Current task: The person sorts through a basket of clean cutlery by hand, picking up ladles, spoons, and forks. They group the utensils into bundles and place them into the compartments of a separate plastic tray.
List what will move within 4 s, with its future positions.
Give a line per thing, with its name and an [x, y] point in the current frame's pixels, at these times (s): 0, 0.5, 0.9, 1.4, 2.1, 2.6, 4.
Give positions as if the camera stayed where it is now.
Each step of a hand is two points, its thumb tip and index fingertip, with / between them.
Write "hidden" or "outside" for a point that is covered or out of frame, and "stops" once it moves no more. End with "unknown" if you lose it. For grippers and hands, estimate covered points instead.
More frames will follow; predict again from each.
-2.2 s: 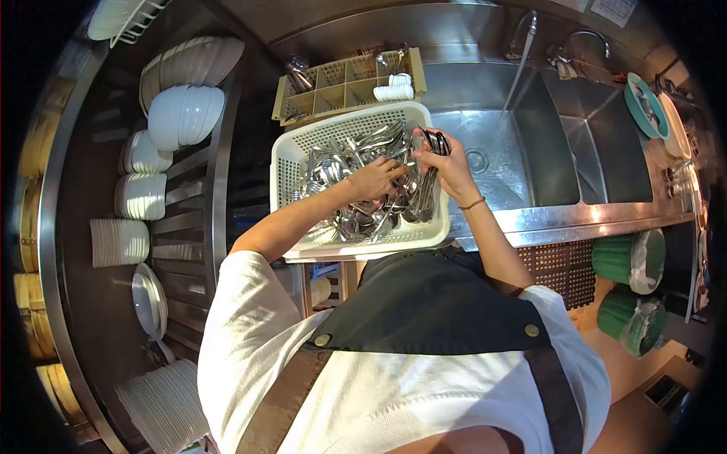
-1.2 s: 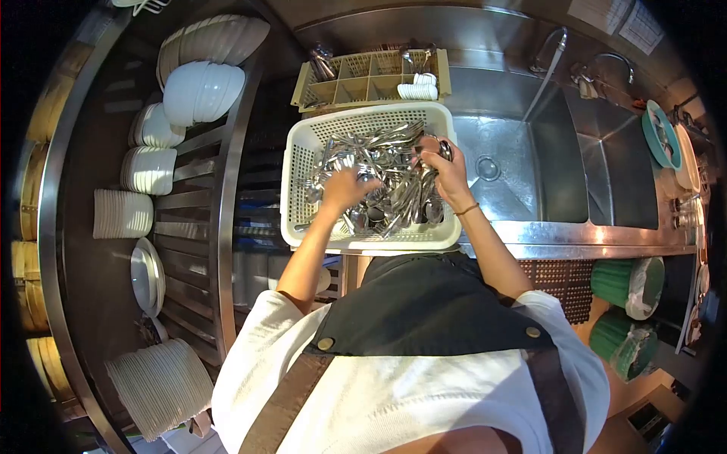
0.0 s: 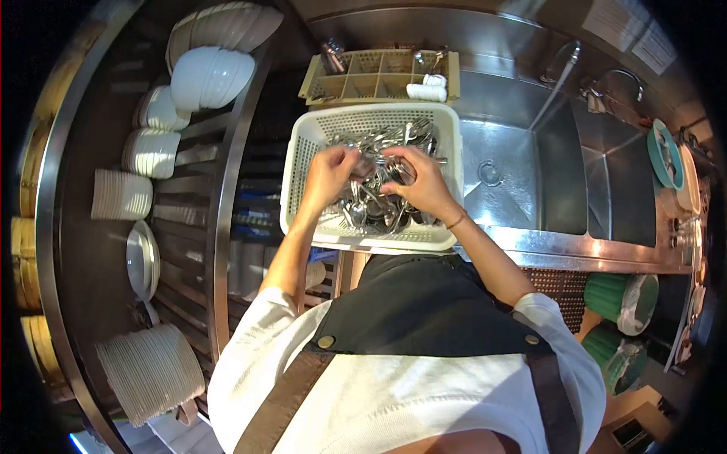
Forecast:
bundle of metal spoons: [400, 176] [410, 169] [404, 193] [419, 161] [425, 183] [432, 188] [459, 187]
left hand: [358, 152]/[361, 160] [315, 174]/[302, 180] [301, 177]/[294, 176] [331, 157]/[335, 149] [408, 128]/[412, 121] [396, 114]/[398, 109] [430, 151]/[430, 143]
right hand: [385, 186]/[387, 153] [399, 170]/[395, 146] [397, 202]/[388, 178] [401, 159]/[404, 129] [417, 190]/[416, 164] [419, 198]/[419, 175] [454, 183]/[462, 163]

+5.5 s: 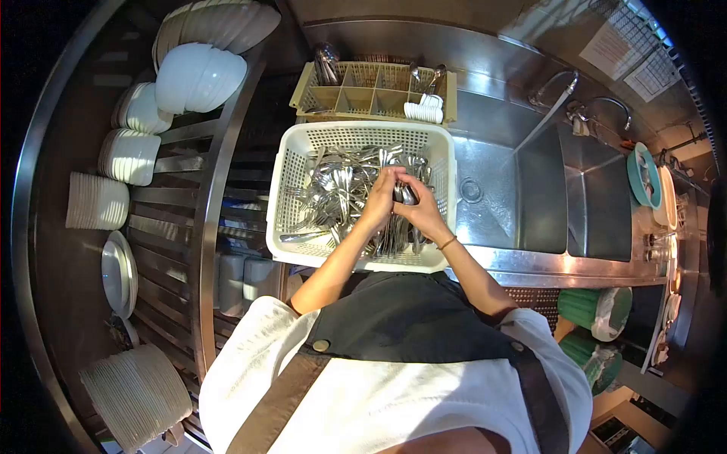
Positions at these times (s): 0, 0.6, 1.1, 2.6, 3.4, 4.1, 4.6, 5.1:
bundle of metal spoons: [401, 199] [394, 196] [357, 61] [336, 106] [356, 110] stops
left hand: [391, 168]/[403, 167] [402, 215]/[398, 185] [376, 89]/[374, 67] [316, 114]/[315, 102] [368, 78]/[360, 88] [378, 91]/[363, 107] [380, 93]/[363, 109] [363, 80]/[364, 101]
right hand: [393, 207]/[396, 176] [387, 193]/[391, 170] [343, 57]/[351, 34] [338, 103]/[348, 101] [378, 124]/[379, 107] [371, 121]/[374, 112] stops

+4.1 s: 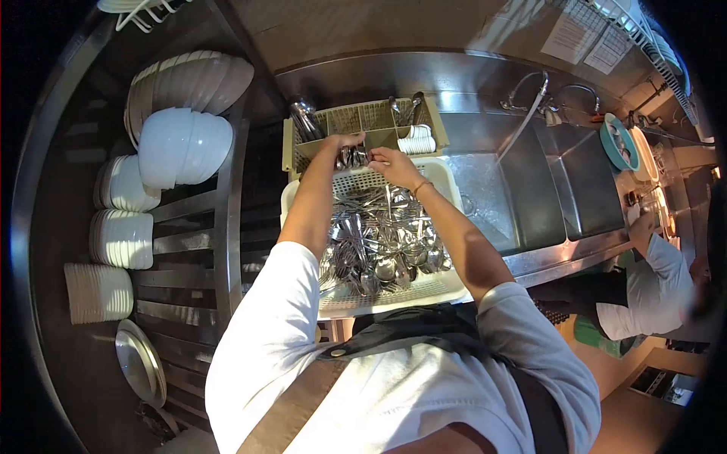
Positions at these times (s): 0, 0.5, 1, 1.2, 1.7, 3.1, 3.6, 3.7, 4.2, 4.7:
bundle of metal forks: hidden hidden hidden hidden hidden hidden [437, 185] [447, 166] [375, 207] [385, 244]
left hand: [367, 133]/[353, 150] [367, 133]/[351, 151] [353, 125]/[357, 145] [340, 149]/[341, 150] [360, 177]/[366, 149] [404, 231]/[404, 221] [380, 224]/[381, 218] [364, 222]/[362, 217] [371, 199]/[371, 199] [359, 259]/[338, 251]
right hand: [370, 166]/[369, 155] [372, 163]/[370, 152] [373, 163]/[372, 152] [372, 165]/[370, 151] [374, 163]/[370, 148] [406, 202]/[419, 195] [434, 179]/[435, 172] [434, 165]/[434, 159] [376, 192]/[361, 194] [374, 246]/[373, 245]

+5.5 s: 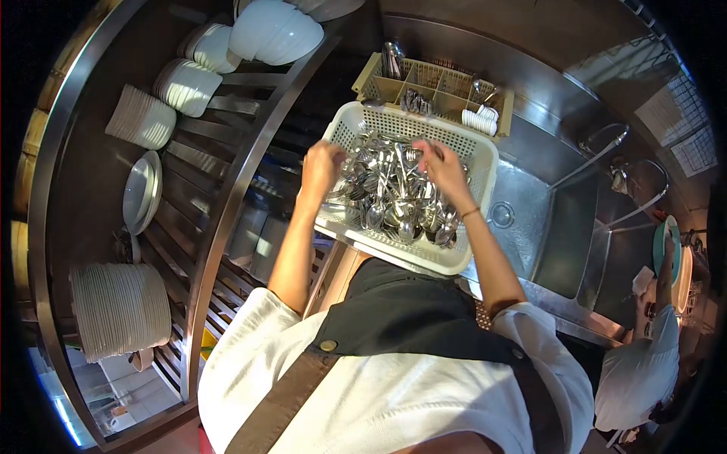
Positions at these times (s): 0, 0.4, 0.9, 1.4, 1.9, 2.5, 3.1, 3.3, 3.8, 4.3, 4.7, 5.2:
bundle of metal forks: [429, 165] [423, 176] [432, 150] [406, 197] [410, 200] [398, 169] [396, 197] [398, 200] [408, 212] [399, 214] [407, 170] [407, 198]
left hand: [342, 155]/[343, 151] [369, 143]/[364, 144] [387, 121]/[385, 120] [377, 188]/[360, 171] [357, 173]/[355, 167] [391, 141]/[386, 143] [395, 161]/[399, 161] [392, 166]/[401, 178] [368, 174]/[369, 164] [331, 172]/[325, 170] [361, 139]/[358, 137] [361, 186]/[351, 185]
right hand: [425, 150]/[416, 148] [414, 159]/[406, 163] [423, 115]/[419, 119] [390, 197]/[386, 177] [400, 193]/[393, 188] [390, 151]/[382, 140] [383, 196]/[379, 185] [386, 200]/[381, 188] [394, 201]/[387, 190] [385, 212]/[388, 207] [398, 140]/[389, 146] [388, 187]/[387, 187]

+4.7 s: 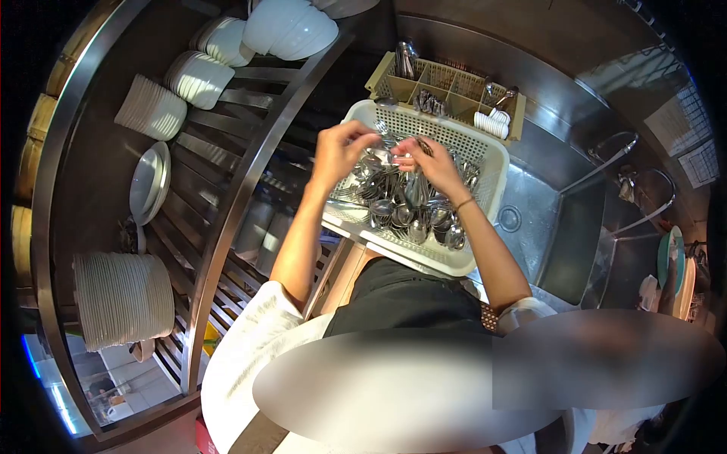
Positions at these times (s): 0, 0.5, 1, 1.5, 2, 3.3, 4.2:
bundle of metal forks: [419, 170] [418, 198] [426, 185] [411, 202] [428, 188] [419, 225] [441, 207]
left hand: [375, 137]/[372, 135] [372, 184]/[362, 183] [330, 173]/[329, 171] [377, 198]/[378, 193] [390, 174]/[387, 169] [350, 159]/[350, 156] [359, 128]/[361, 120]
right hand: [411, 140]/[402, 145] [400, 186]/[398, 186] [402, 171]/[412, 176] [395, 205]/[403, 202] [411, 167]/[409, 166] [401, 229]/[403, 225] [430, 187]/[431, 193]

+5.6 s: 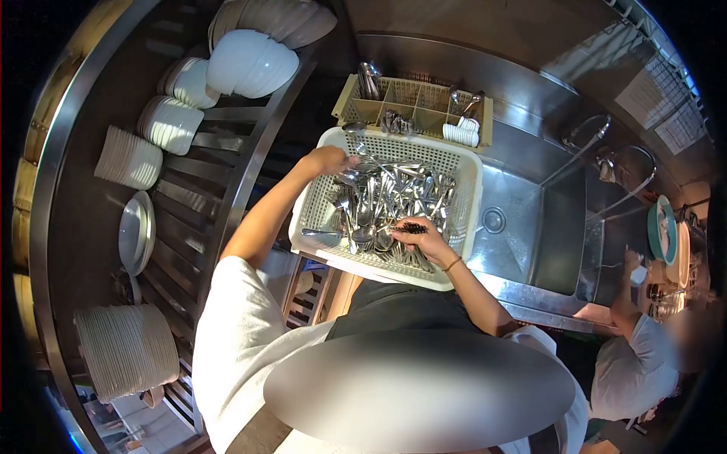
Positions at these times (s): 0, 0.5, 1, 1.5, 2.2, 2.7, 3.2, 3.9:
bundle of metal forks: [411, 236] [413, 235] [413, 239] [415, 241] [417, 243] [422, 241] [461, 191] [416, 222]
metal fork: hidden hidden hidden hidden [385, 161] [386, 156] [383, 157] [372, 173]
left hand: [355, 167]/[340, 168] [348, 147]/[346, 152] [363, 156]/[359, 157] [374, 152]/[372, 151] [389, 154]/[394, 153] [408, 159]/[405, 159] [382, 133]/[383, 133] [354, 146]/[377, 147]
right hand: [394, 233]/[396, 232] [395, 236]/[397, 236] [396, 239]/[400, 238] [398, 243]/[401, 241] [399, 244]/[403, 241] [404, 241]/[407, 239] [451, 169]/[448, 167] [399, 201]/[400, 195]

